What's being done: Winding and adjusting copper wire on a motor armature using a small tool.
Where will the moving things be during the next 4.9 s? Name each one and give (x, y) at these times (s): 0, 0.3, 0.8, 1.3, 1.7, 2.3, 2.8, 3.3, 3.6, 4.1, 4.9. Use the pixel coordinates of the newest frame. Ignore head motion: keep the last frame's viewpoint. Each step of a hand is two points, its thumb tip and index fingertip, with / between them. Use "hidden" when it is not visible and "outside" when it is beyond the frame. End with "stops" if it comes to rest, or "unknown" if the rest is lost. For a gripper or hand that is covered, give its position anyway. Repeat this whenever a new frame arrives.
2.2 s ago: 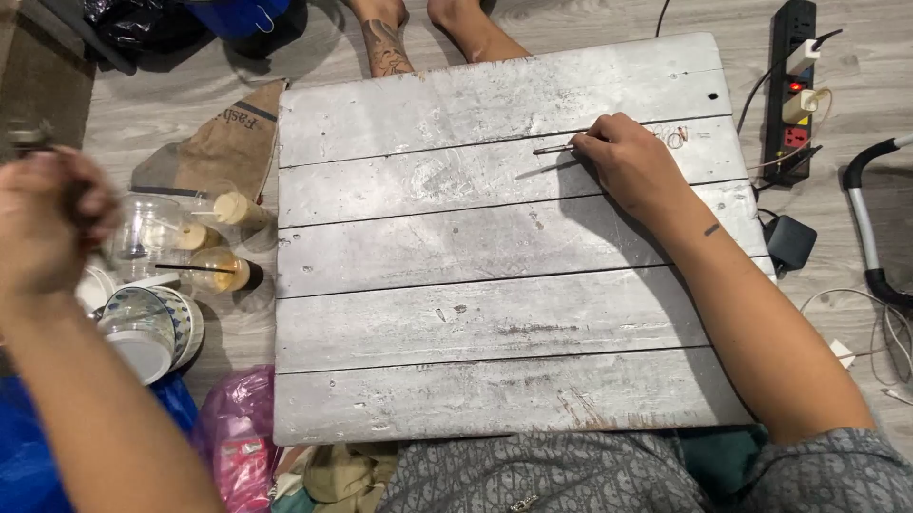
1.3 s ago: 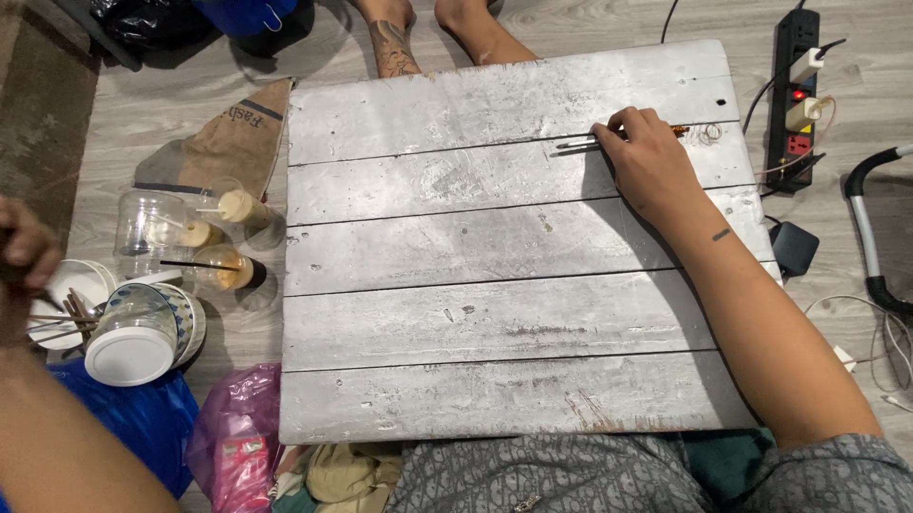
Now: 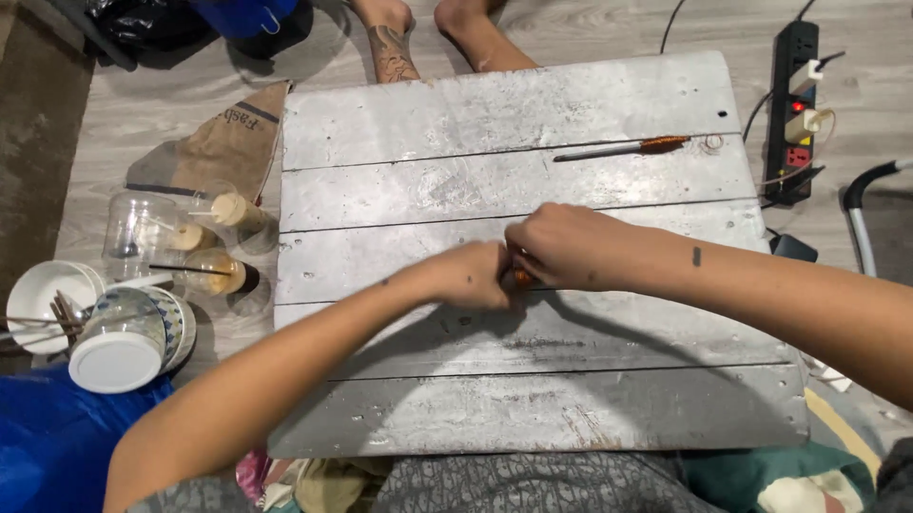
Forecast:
copper-wound motor armature: (516, 274) (480, 203) (458, 229) (472, 210) (474, 204) (469, 207) (465, 202) (458, 201) (495, 254) (510, 261) (485, 251)
left hand: (516, 306)/(495, 298) (486, 225)/(469, 225) (472, 251)/(451, 219) (471, 225)/(467, 191) (488, 214)/(459, 191) (470, 215)/(454, 196) (466, 215)/(450, 192) (474, 215)/(451, 192) (496, 269)/(491, 244) (485, 268)/(488, 255) (504, 273)/(492, 262)
right hand: (526, 253)/(533, 257) (504, 202)/(514, 198) (488, 249)/(489, 246) (500, 230)/(503, 228) (499, 230)/(500, 226) (500, 234)/(501, 227) (495, 244)/(490, 236) (493, 237)/(486, 233) (518, 240)/(520, 242) (527, 241)/(523, 237) (524, 251)/(523, 249)

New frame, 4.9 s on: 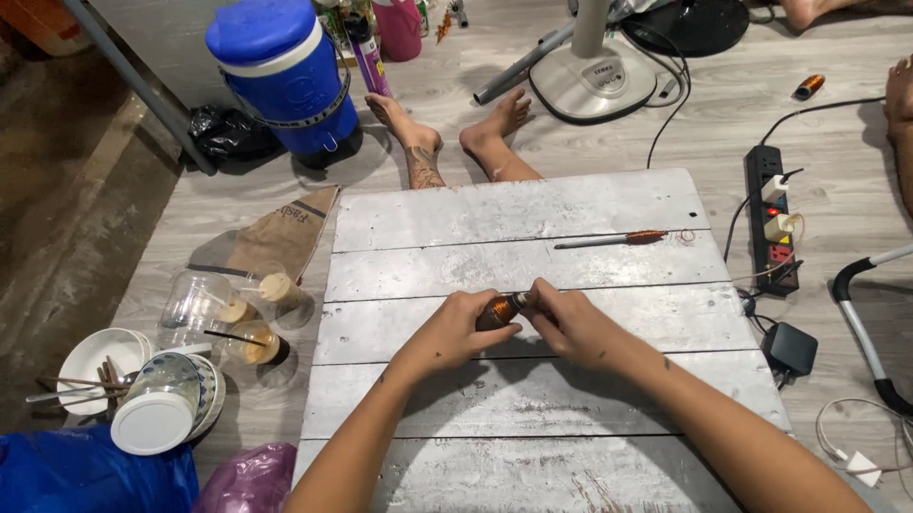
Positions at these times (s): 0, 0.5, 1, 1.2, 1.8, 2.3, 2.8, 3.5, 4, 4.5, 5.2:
copper-wound motor armature: (496, 312) (511, 329) (490, 299) (500, 308) (512, 322) (482, 298) (516, 340) (482, 293) (485, 321) (510, 359) (489, 307)
left hand: (513, 332)/(503, 323) (493, 336)/(495, 328) (501, 314)/(484, 296) (507, 329)/(495, 304) (501, 337)/(497, 321) (499, 313)/(485, 307) (509, 365)/(499, 344) (502, 309)/(493, 296) (501, 344)/(500, 334) (512, 383)/(488, 374) (506, 327)/(501, 306)
right hand: (531, 315)/(530, 313) (526, 314)/(526, 317) (523, 318)/(529, 315) (530, 312)/(536, 315) (527, 329)/(532, 330) (522, 312)/(525, 316) (526, 312)/(527, 307) (516, 315)/(517, 316) (524, 319)/(528, 327) (519, 338)/(520, 340) (513, 324)/(512, 321)

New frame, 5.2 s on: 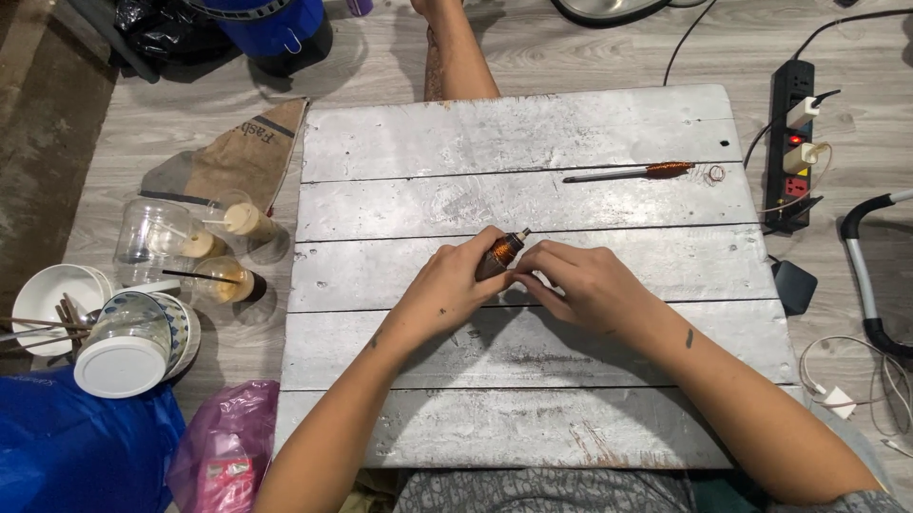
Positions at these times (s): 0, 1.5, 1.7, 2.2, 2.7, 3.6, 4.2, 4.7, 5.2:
copper-wound motor armature: (498, 256) (518, 266) (519, 263) (517, 255) (513, 252) (511, 244) (513, 245) (515, 246) (521, 252)
left hand: (517, 280)/(511, 255) (511, 285)/(509, 249) (512, 285)/(510, 247) (521, 276)/(514, 249) (526, 252)/(525, 269) (521, 242)/(531, 257) (525, 246)/(531, 256) (526, 247)/(530, 254) (535, 253)/(533, 254)
right hand: (524, 276)/(524, 273) (537, 273)/(540, 271) (540, 272)/(539, 273) (538, 267)/(543, 264) (534, 266)/(541, 262) (546, 255)/(545, 258) (550, 252)/(552, 263) (551, 247)/(551, 263) (540, 271)/(545, 284)

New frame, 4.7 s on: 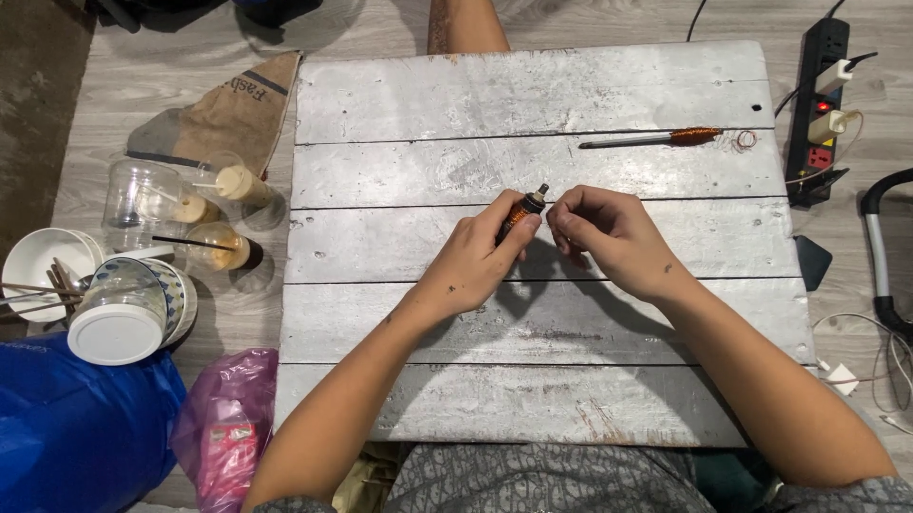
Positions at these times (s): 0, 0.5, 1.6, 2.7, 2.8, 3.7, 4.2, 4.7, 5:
left hand: (531, 218)/(536, 224) (542, 225)/(538, 225) (542, 222)/(540, 222) (538, 220)/(532, 217) (536, 220)/(530, 219) (535, 220)/(529, 214) (534, 221)/(522, 205) (527, 214)/(514, 202) (528, 214)/(514, 203)
right hand: (558, 217)/(558, 234) (545, 242)/(550, 256) (552, 230)/(551, 246) (551, 234)/(548, 234) (553, 230)/(551, 232) (579, 223)/(579, 226) (570, 233)/(561, 231) (561, 220)/(558, 208) (576, 194)/(551, 225)

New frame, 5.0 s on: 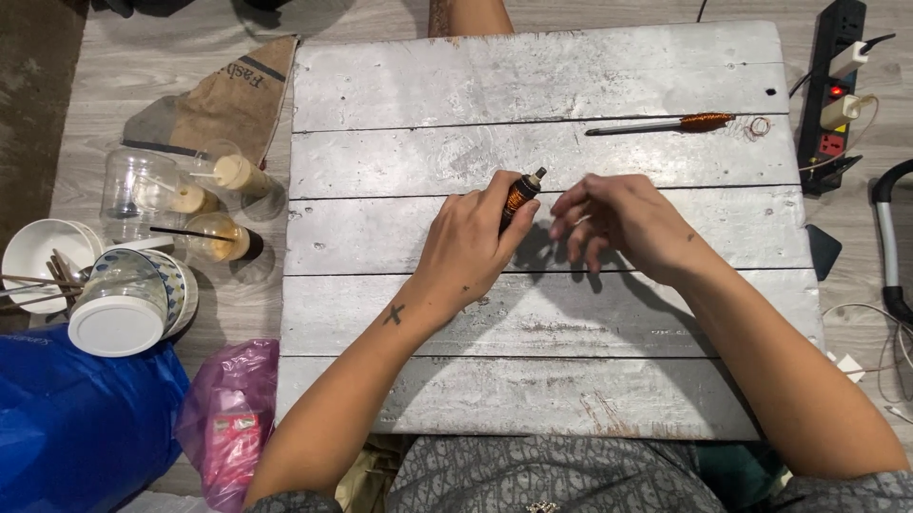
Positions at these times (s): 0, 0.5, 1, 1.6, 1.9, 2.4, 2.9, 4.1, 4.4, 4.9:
left hand: (533, 202)/(520, 190) (530, 199)/(516, 193) (542, 209)/(532, 206) (527, 199)/(532, 212) (536, 206)/(537, 215) (518, 187)/(527, 209) (529, 199)/(528, 213) (531, 204)/(522, 216) (533, 209)/(523, 221) (528, 206)/(517, 216)
right hand: (583, 180)/(558, 212) (569, 197)/(570, 190) (541, 234)/(541, 242) (585, 190)/(575, 196) (568, 193)/(568, 185) (570, 207)/(576, 217) (546, 226)/(547, 217) (550, 218)/(547, 212) (551, 221)/(551, 229) (550, 237)/(560, 234)

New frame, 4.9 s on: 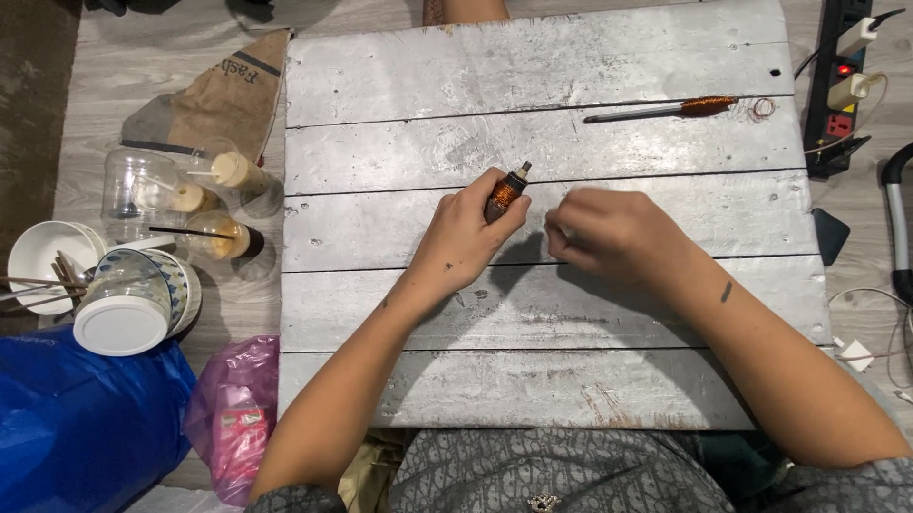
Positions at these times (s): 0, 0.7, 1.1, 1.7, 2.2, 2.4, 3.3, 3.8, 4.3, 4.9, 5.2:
copper-wound motor armature: (504, 197) (515, 206) (508, 227) (513, 206) (503, 198) (499, 223) (500, 200) (487, 208) (496, 191) (511, 196) (517, 198)
left hand: (524, 199)/(514, 209) (541, 208)/(525, 217) (536, 205)/(533, 234) (536, 205)/(533, 218) (526, 193)/(528, 214) (521, 194)/(525, 218) (523, 194)/(529, 202) (479, 170)/(506, 180) (515, 181)/(528, 187) (505, 174)/(526, 170) (497, 169)/(523, 166)
right hand: (548, 231)/(557, 227) (544, 216)/(555, 187) (551, 233)/(543, 236) (543, 214)/(541, 198) (544, 220)/(544, 213) (549, 219)/(556, 207) (546, 212)/(547, 216) (512, 232)/(497, 234) (510, 225)/(499, 206) (505, 219)/(521, 185) (507, 210)/(537, 182)

